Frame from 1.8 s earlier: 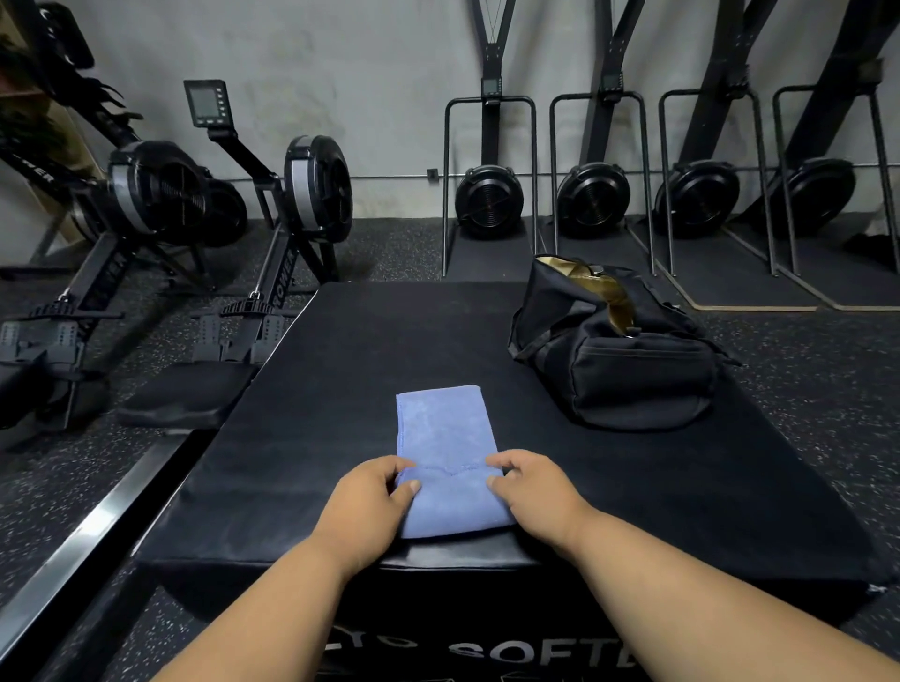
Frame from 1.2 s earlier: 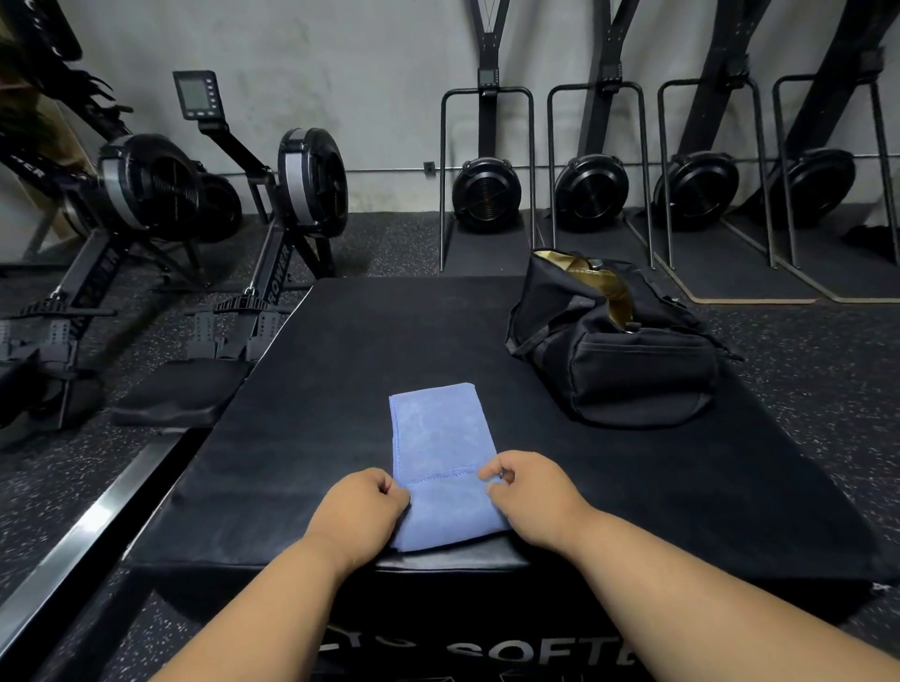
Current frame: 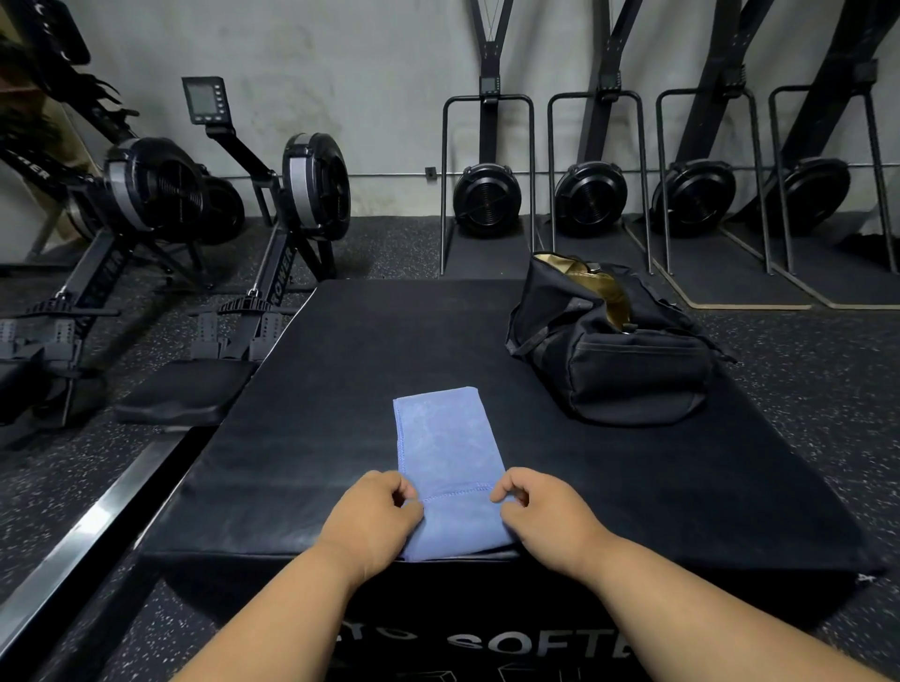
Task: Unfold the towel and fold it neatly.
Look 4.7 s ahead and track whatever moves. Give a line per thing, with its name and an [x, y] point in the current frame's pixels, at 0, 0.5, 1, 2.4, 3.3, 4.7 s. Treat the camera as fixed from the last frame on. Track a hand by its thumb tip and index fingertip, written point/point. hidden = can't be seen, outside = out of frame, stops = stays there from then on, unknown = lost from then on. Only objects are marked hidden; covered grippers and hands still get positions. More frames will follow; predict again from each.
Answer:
light blue towel: [450, 474] [452, 474] [447, 475] [453, 495] [445, 492] [404, 445]
left hand: [415, 504]/[411, 510] [424, 564]/[434, 494] [409, 482]/[412, 496] [398, 468]/[404, 480] [407, 485]/[403, 483] [361, 449]/[360, 446]
right hand: [512, 509]/[497, 505] [506, 540]/[477, 485] [492, 468]/[494, 480] [486, 447]/[504, 476] [463, 455]/[472, 443] [426, 417]/[444, 398]

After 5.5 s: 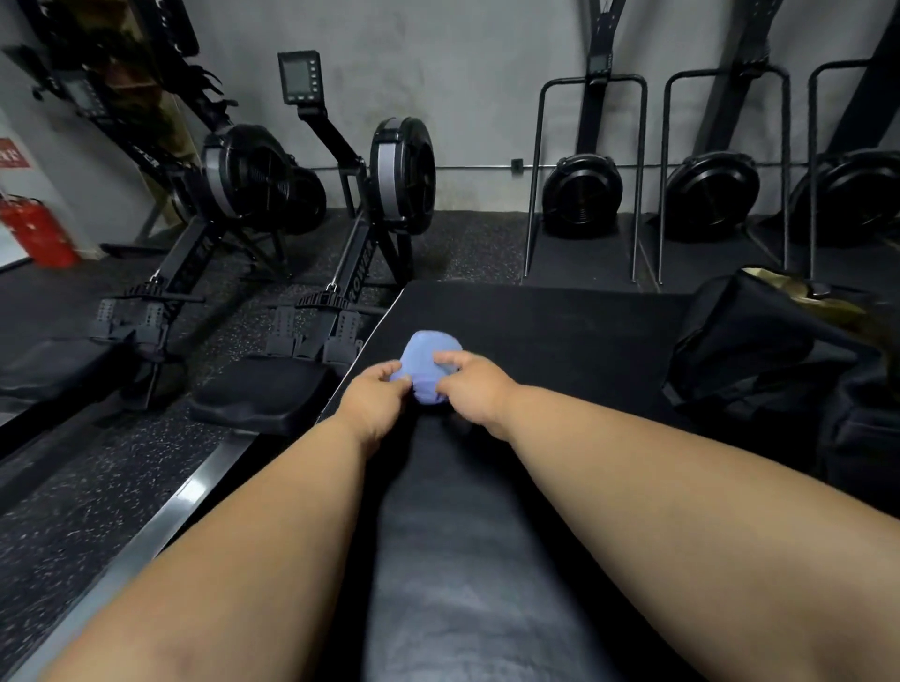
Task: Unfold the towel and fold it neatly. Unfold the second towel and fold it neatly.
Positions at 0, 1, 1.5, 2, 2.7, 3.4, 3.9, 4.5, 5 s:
left hand: [409, 380]/[402, 370] outside outside outside outside unknown
right hand: [440, 390]/[435, 356] outside/[363, 594] outside outside outside unknown

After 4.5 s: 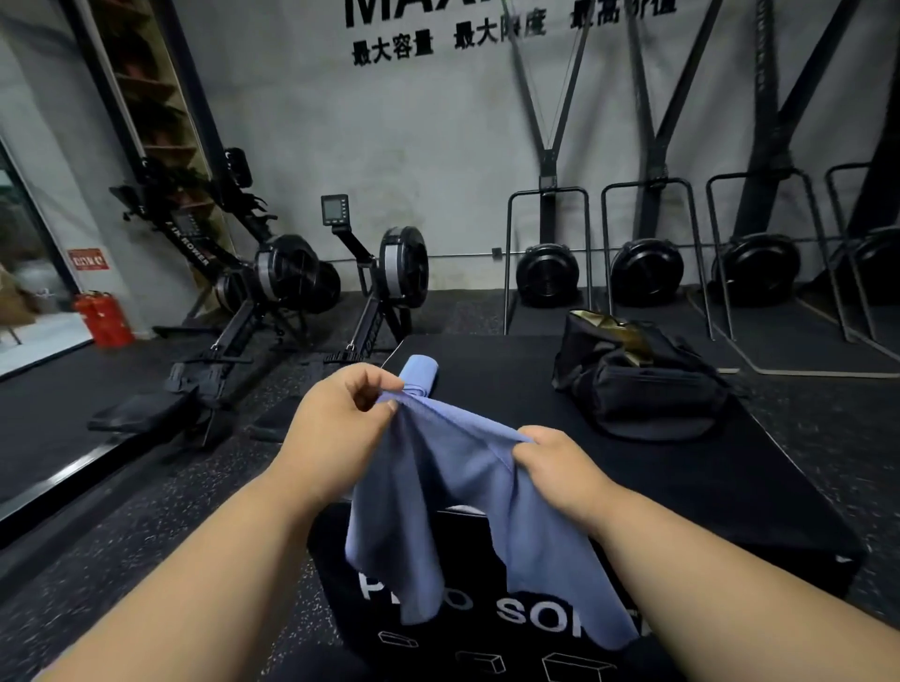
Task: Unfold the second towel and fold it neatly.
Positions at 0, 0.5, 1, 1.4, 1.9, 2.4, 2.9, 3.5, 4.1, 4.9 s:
light blue towel: [464, 471] [448, 470] [475, 470] [468, 471] [477, 467] [484, 472] [506, 468] [503, 472] [477, 539] [482, 517]
left hand: [388, 403]/[400, 390] [375, 395]/[372, 410] [411, 423]/[399, 411] [405, 483]/[396, 495] [408, 446]/[420, 441] [466, 412]/[478, 407] [488, 426]/[491, 411] [472, 426]/[480, 410] [434, 439]/[459, 425] [485, 454]/[512, 408]
right hand: [526, 459]/[533, 458] [511, 402]/[518, 421] [510, 423]/[524, 401] [496, 518]/[500, 491] [541, 451]/[545, 459] [505, 414]/[512, 420] [525, 420]/[531, 427] [530, 425]/[542, 430] [508, 416]/[512, 424] [515, 409]/[512, 417]

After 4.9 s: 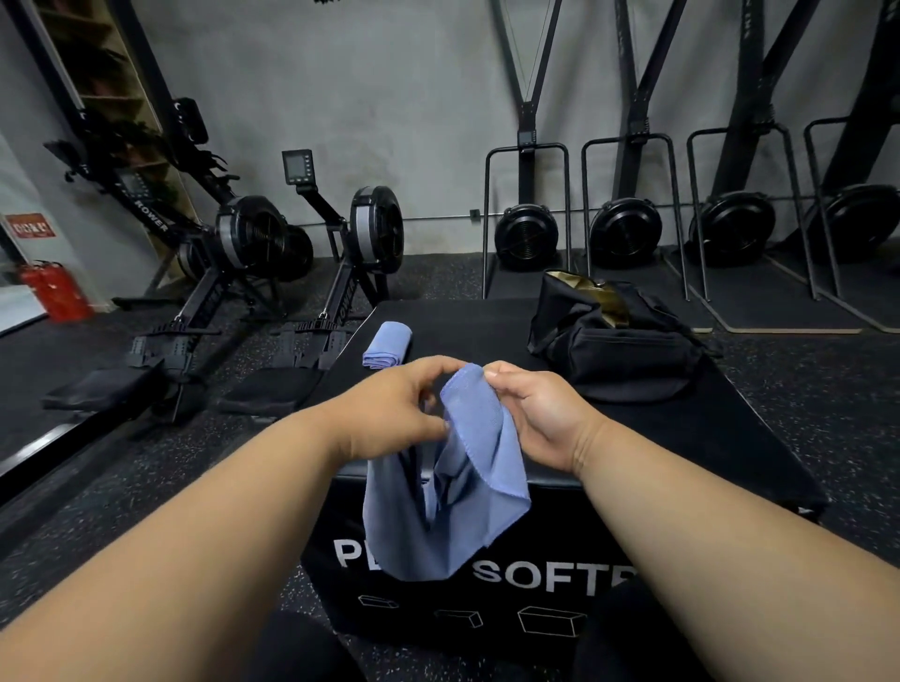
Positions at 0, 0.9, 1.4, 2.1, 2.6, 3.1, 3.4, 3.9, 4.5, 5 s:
light blue towel: [447, 492] [458, 518] [445, 524] [451, 538] [462, 540] [459, 538] [432, 502] [446, 522] [424, 488] [452, 498]
left hand: [450, 426]/[479, 376] [461, 411]/[460, 413] [459, 412]/[442, 420] [403, 431]/[443, 418] [427, 430]/[451, 406] [446, 409]/[450, 408] [431, 382]/[442, 387] [408, 381]/[418, 382] [406, 378]/[414, 378] [390, 360]/[397, 351]
right hand: [483, 377]/[480, 386] [468, 391]/[471, 404] [491, 417]/[494, 425] [484, 427]/[480, 430] [471, 427]/[478, 432] [493, 410]/[479, 407] [448, 444]/[457, 429] [449, 435]/[441, 445] [463, 413]/[462, 416] [487, 420]/[470, 393]

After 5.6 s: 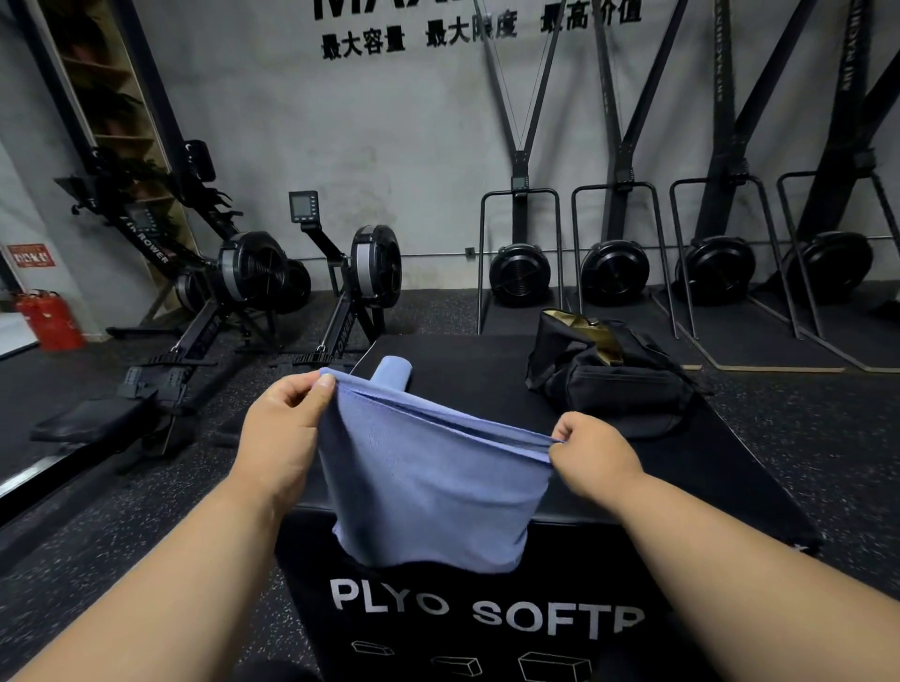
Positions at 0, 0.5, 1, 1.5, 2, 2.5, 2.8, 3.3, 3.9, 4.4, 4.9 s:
light blue towel: [433, 478] [433, 477] [452, 492] [474, 462] [426, 346] [452, 447] stops
left hand: [330, 373]/[336, 375] [318, 394]/[307, 372] [348, 423]/[347, 398] [367, 410]/[356, 422] [335, 293]/[330, 318] [396, 522]/[385, 519] [386, 506]/[390, 506] [370, 506]/[373, 504] [391, 508]/[374, 525] [379, 510]/[365, 502] [370, 520]/[372, 503]
right hand: [566, 452]/[560, 450] [574, 404]/[565, 403] [581, 396]/[558, 388] [583, 384]/[573, 387] [533, 268]/[522, 266] [563, 467]/[546, 461] [523, 468]/[514, 462] [525, 476]/[517, 474] [539, 482]/[535, 487] [553, 479]/[539, 474] [552, 486]/[539, 473]

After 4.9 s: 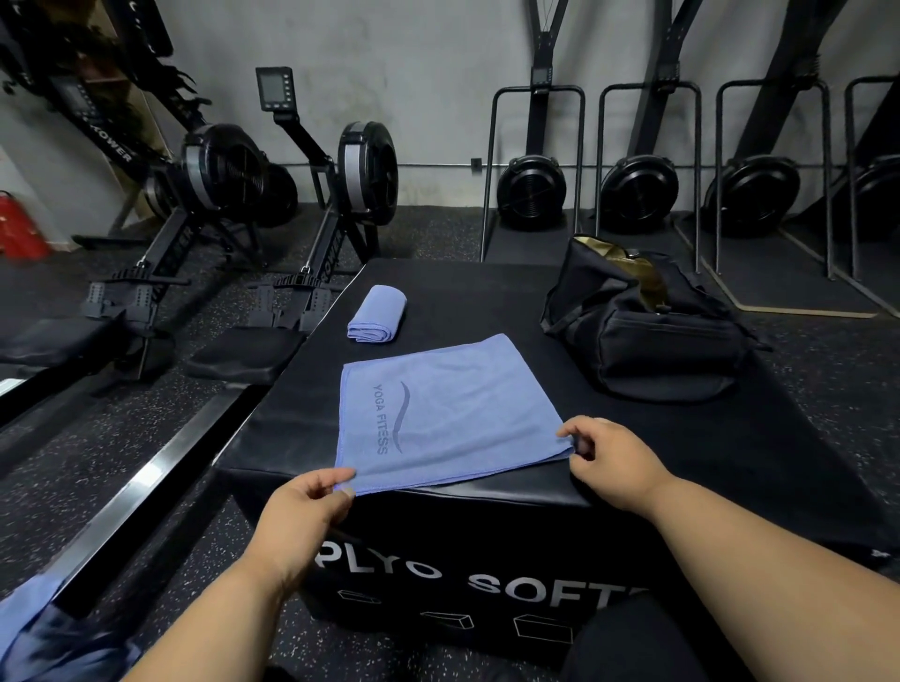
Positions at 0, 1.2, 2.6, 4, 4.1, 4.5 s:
light blue towel: [446, 415] [450, 434] [459, 452] stops
left hand: [350, 497]/[353, 476] [345, 498]/[350, 498] [305, 482]/[318, 487] [356, 401]/[352, 423] [356, 408]/[355, 423] [359, 413]/[355, 434]
right hand: [576, 462]/[559, 446] [564, 502]/[573, 484] [610, 459]/[617, 480] [539, 413]/[559, 419] [547, 411]/[567, 417] [560, 424]/[567, 432]

